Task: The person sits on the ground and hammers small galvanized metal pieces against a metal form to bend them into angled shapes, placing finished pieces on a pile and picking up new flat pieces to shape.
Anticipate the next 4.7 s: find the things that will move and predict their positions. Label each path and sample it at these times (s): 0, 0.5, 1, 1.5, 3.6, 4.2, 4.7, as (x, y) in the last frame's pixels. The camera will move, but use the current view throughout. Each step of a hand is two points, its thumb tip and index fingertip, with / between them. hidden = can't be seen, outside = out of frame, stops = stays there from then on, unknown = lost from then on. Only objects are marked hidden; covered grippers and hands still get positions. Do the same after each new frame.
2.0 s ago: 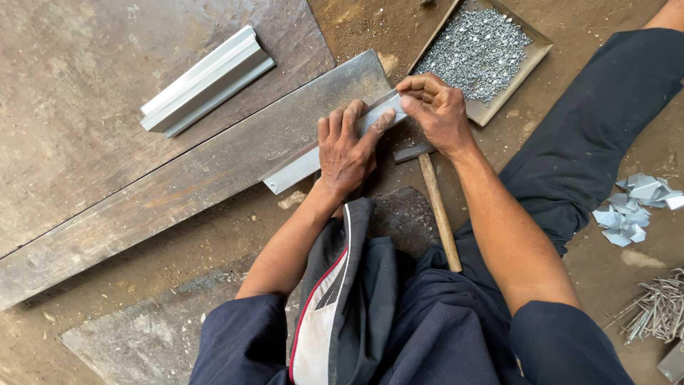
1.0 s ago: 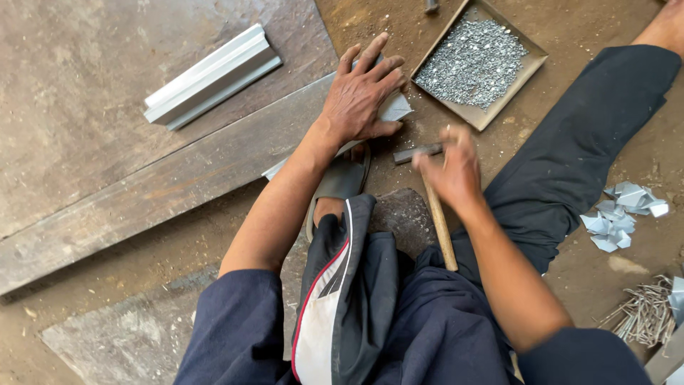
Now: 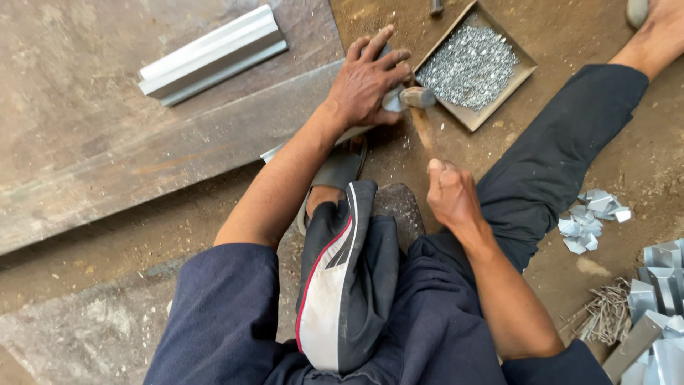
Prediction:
wooden-handled hammer: (425, 134) (502, 161) (538, 204) (427, 184) (425, 195) stops
long folded galvanized metal channel: (212, 55) (212, 55) (212, 55) (212, 55) (212, 55) (208, 42) (334, 58)
left hand: (396, 118)/(407, 76) (395, 120)/(403, 72) (396, 115)/(403, 68) (390, 110)/(396, 79) (267, 50)/(249, 15) (225, 48)/(226, 2) (341, 110)/(314, 45)
right hand: (438, 165)/(436, 177) (449, 173)/(442, 188) (471, 186)/(464, 191) (417, 197)/(425, 215) (566, 205)/(571, 203) (483, 169)/(486, 172) (421, 160)/(431, 126)

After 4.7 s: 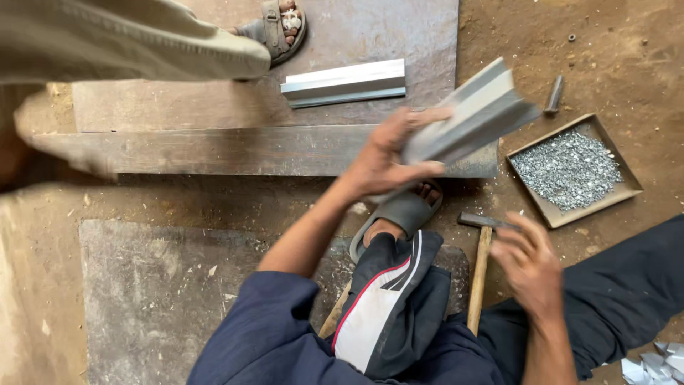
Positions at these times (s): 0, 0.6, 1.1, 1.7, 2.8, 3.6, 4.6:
long folded galvanized metal channel: (454, 126) (501, 199) (515, 194) (478, 154) (372, 150) stops
small galvanized metal piece: hidden hidden hidden hidden outside (497, 247) (492, 238)
left hand: (442, 171)/(442, 111) (503, 207)/(502, 180) (508, 220)/(505, 186) (473, 189)/(490, 143) (424, 177)/(430, 155) (500, 249)/(516, 217) (499, 227)/(509, 213)
right hand: (496, 245)/(517, 216) (490, 220)/(498, 194) (495, 227)/(509, 201) (495, 245)/(519, 226) outside (487, 256)/(511, 231) (477, 249)/(507, 224)

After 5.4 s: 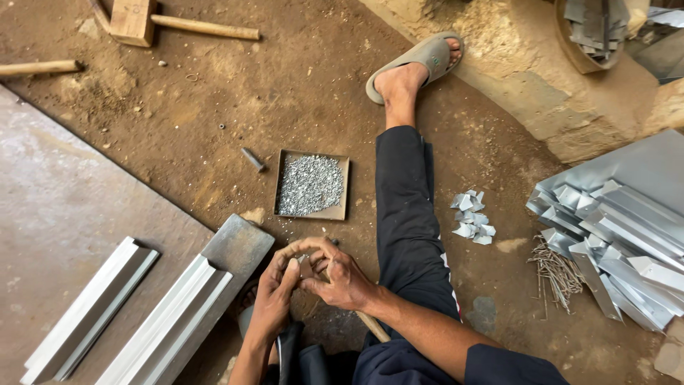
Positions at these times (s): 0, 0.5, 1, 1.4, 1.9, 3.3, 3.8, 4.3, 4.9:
long folded galvanized metal channel: (166, 326) (166, 326) (166, 326) (166, 326) (166, 328) (207, 289) (196, 276) (207, 269) (203, 263)
small galvanized metal piece: (305, 266) (302, 266) (298, 272) (300, 261) (304, 245) hidden hidden hidden hidden
left hand: (297, 263)/(303, 247) (285, 259)/(290, 238) (304, 268)/(285, 232) (305, 269)/(302, 268) (218, 299)/(191, 281) (263, 241)/(256, 217) (245, 225)/(242, 216) (235, 203)/(247, 210) (221, 197)/(238, 203)
right hand: (302, 284)/(299, 253) (302, 285)/(301, 255) (304, 283)/(293, 263) (305, 271)/(293, 250) (302, 258)/(292, 236) (322, 195)/(322, 190) (314, 182)/(319, 182) (271, 230)/(271, 228) (248, 219)/(249, 205)

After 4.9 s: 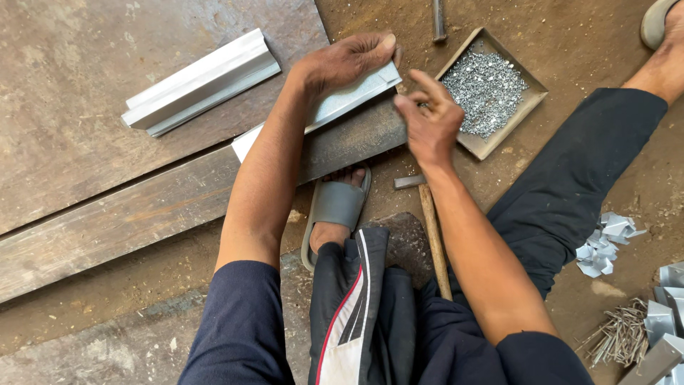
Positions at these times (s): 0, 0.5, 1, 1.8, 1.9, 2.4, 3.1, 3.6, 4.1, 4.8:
wooden-handled hammer: (432, 225) (434, 216) (443, 135) (424, 117) (434, 117) (455, 121) (601, 269) (480, 197) (477, 169) (433, 218)
long folded galvanized metal channel: (322, 110) (324, 119) (323, 119) (322, 114) (322, 115) (319, 114) (320, 116) (309, 110) (339, 166) (349, 160)
left hand: (395, 46)/(397, 65) (401, 60)/(401, 78) (405, 55)/(405, 72) (407, 55)/(403, 52) (406, 55)/(403, 59) (402, 50)/(402, 67) (400, 49)/(400, 77) (371, 111)/(378, 67) (374, 155)/(402, 132) (386, 153)/(410, 132)
right hand: (401, 94)/(411, 77) (425, 233)/(436, 230) (451, 174)/(443, 191) (438, 163)/(439, 184) (442, 162)/(441, 182) (463, 177)/(453, 196) (498, 199)/(478, 208) (474, 217)/(465, 239) (454, 197)/(457, 218) (423, 219)/(432, 214)

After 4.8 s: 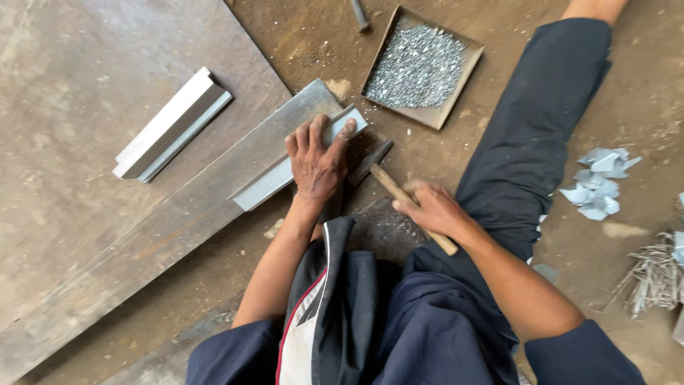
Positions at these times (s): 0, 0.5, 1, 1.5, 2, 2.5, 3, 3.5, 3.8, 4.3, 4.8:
wooden-handled hammer: (400, 196) (398, 198) (398, 198) (398, 198) (398, 198) (398, 198) (394, 193) (391, 158) (382, 156) (390, 149) (386, 133)
long folded galvanized metal channel: (299, 160) (298, 162) (289, 164) (301, 176) (290, 165) (293, 163) (293, 161) stops
left hand: (340, 145)/(352, 120) (339, 146)/(351, 118) (332, 146)/(343, 119) (348, 168)/(360, 143) (334, 147)/(342, 121) (349, 149)/(344, 93) (347, 143)/(348, 96) (350, 140)/(354, 97) (350, 139)/(354, 93) (352, 138)/(350, 90) (352, 136)/(345, 92)
right hand: (399, 199)/(409, 192) (421, 75)/(423, 79) (382, 113)/(382, 112) (355, 121)/(352, 116) (353, 119)/(352, 107) (352, 119)/(353, 97) (396, 214)/(412, 204) (413, 187)/(415, 199) (404, 179)/(403, 182) (413, 176)/(408, 205) (418, 169)/(424, 186)

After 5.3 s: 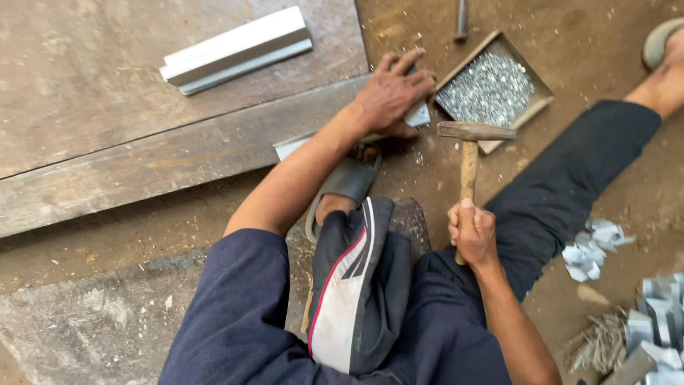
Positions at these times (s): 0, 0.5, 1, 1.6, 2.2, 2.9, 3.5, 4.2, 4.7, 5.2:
wooden-handled hammer: (468, 176) (435, 230) stops
long folded galvanized metal channel: (352, 130) (366, 136) (308, 90) (309, 132) (289, 126) (344, 152) (326, 144) stops
small galvanized metal piece: hidden hidden hidden hidden hidden (557, 265) (454, 204) (453, 194) (450, 190) (453, 175)
left hand: (410, 136)/(430, 87) (393, 131)/(396, 118) (266, 103)/(269, 91) (337, 145)/(329, 117) (332, 132)/(321, 105) (380, 170)/(387, 144) (453, 209)/(441, 205) (466, 196)/(475, 146) (460, 175)/(462, 133) (451, 175)/(446, 176)
right hand: (462, 199)/(452, 223) (432, 190)/(448, 175) (373, 133)/(387, 96) (427, 153)/(440, 124) (576, 284)/(591, 297) (556, 282)/(567, 271) (474, 192)/(458, 181) (444, 199)/(467, 183) (443, 195)/(470, 176) (447, 184)/(469, 166)

